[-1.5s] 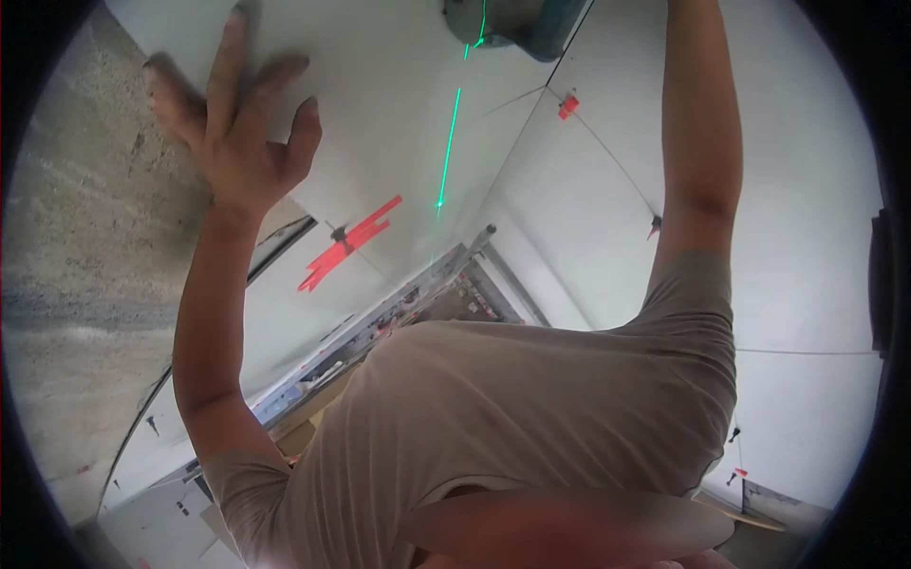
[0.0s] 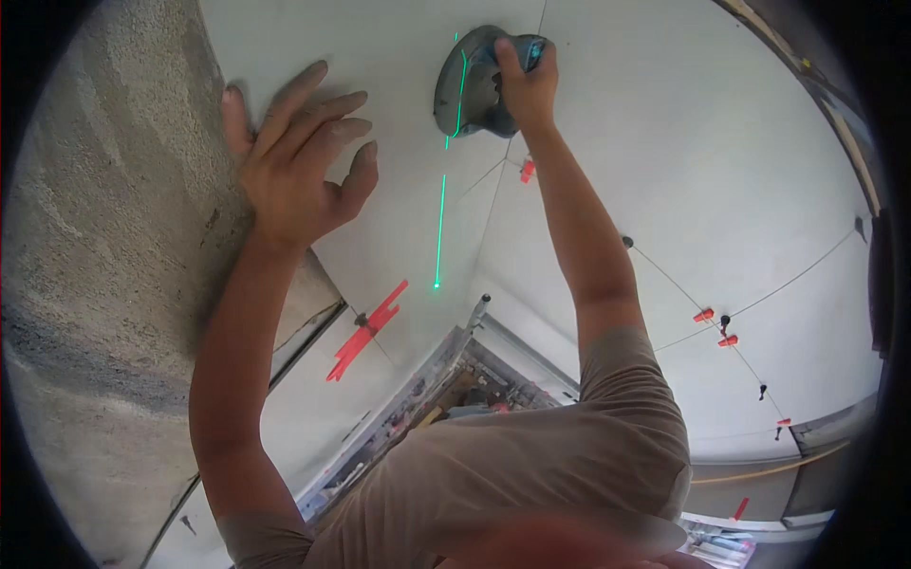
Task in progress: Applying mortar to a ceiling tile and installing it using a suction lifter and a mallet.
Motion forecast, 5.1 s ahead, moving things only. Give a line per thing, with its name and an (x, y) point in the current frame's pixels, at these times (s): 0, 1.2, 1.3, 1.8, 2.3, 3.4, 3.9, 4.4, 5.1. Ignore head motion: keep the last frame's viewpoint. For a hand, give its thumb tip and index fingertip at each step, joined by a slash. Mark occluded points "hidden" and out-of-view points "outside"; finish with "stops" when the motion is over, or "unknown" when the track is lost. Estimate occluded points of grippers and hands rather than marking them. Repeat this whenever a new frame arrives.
rubber mallet with wooden handle: hidden hidden hidden hidden hidden (518, 448) (529, 458) (530, 279) (591, 19)
left hand: (365, 140)/(360, 139) (359, 356)/(360, 340) (359, 383)/(358, 370) (355, 440)/(352, 442) (397, 470)/(394, 473) (368, 480)/(367, 486) (368, 384)/(357, 360) (242, 15)/outside (245, 29)/outside
right hand: (498, 44)/(520, 49) (528, 409)/(525, 403) (518, 382)/(515, 374) (527, 403)/(532, 392) (541, 533)/(541, 537) (506, 464)/(509, 469) (523, 479)/(533, 481) (530, 339)/(519, 352) (544, 24)/(498, 33)

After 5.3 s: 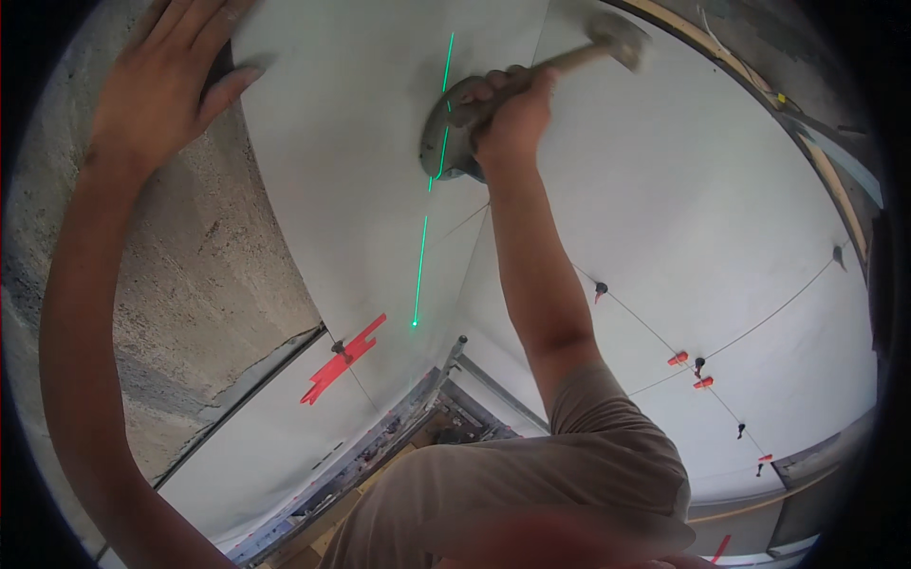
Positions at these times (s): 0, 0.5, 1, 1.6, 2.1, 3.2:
rubber mallet with wooden handle: (564, 63) (553, 53) (594, 65) (489, 65) (427, 76) (536, 49)
right hand: (547, 73)/(504, 75) (553, 54)/(512, 48) (555, 56)/(507, 51) (534, 50)/(494, 52) (513, 56)/(474, 57) (527, 52)/(484, 58)

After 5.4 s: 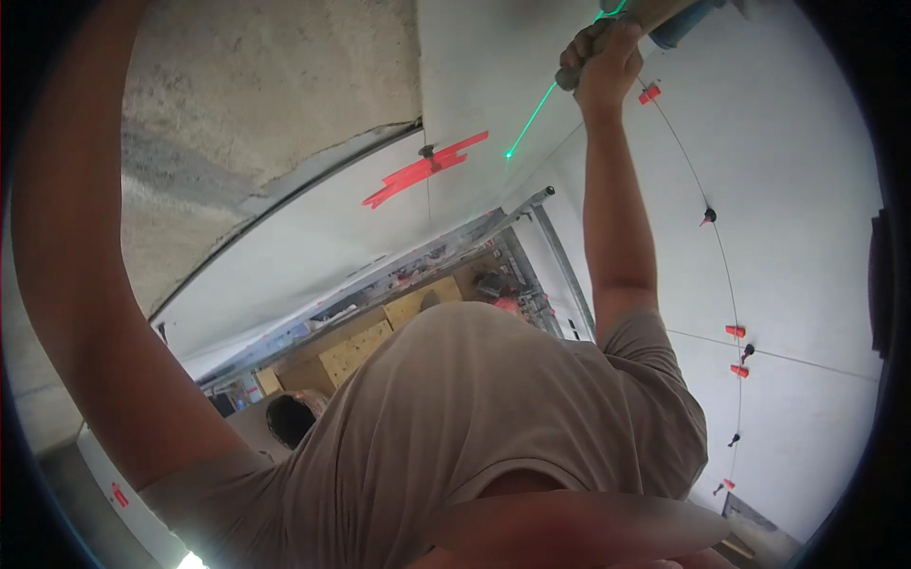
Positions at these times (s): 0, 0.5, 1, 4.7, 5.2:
rubber mallet with wooden handle: (643, 17) (663, 20) outside (541, 71) (528, 89)
right hand: (620, 27)/(584, 36) (637, 18)/(592, 24) outside (533, 97)/(543, 96) (528, 111)/(533, 107)

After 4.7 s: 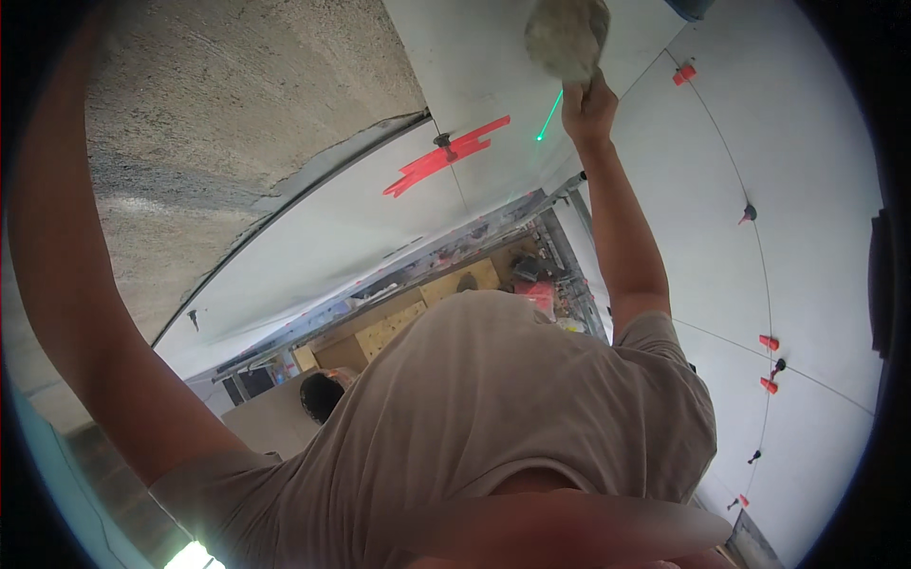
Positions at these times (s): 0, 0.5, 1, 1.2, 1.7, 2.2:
rubber mallet with wooden handle: (568, 50) (553, 70) (661, 41) outside hidden hidden
right hand: (561, 78)/(573, 76) (553, 94)/(560, 89) (622, 49)/(592, 55) outside unknown

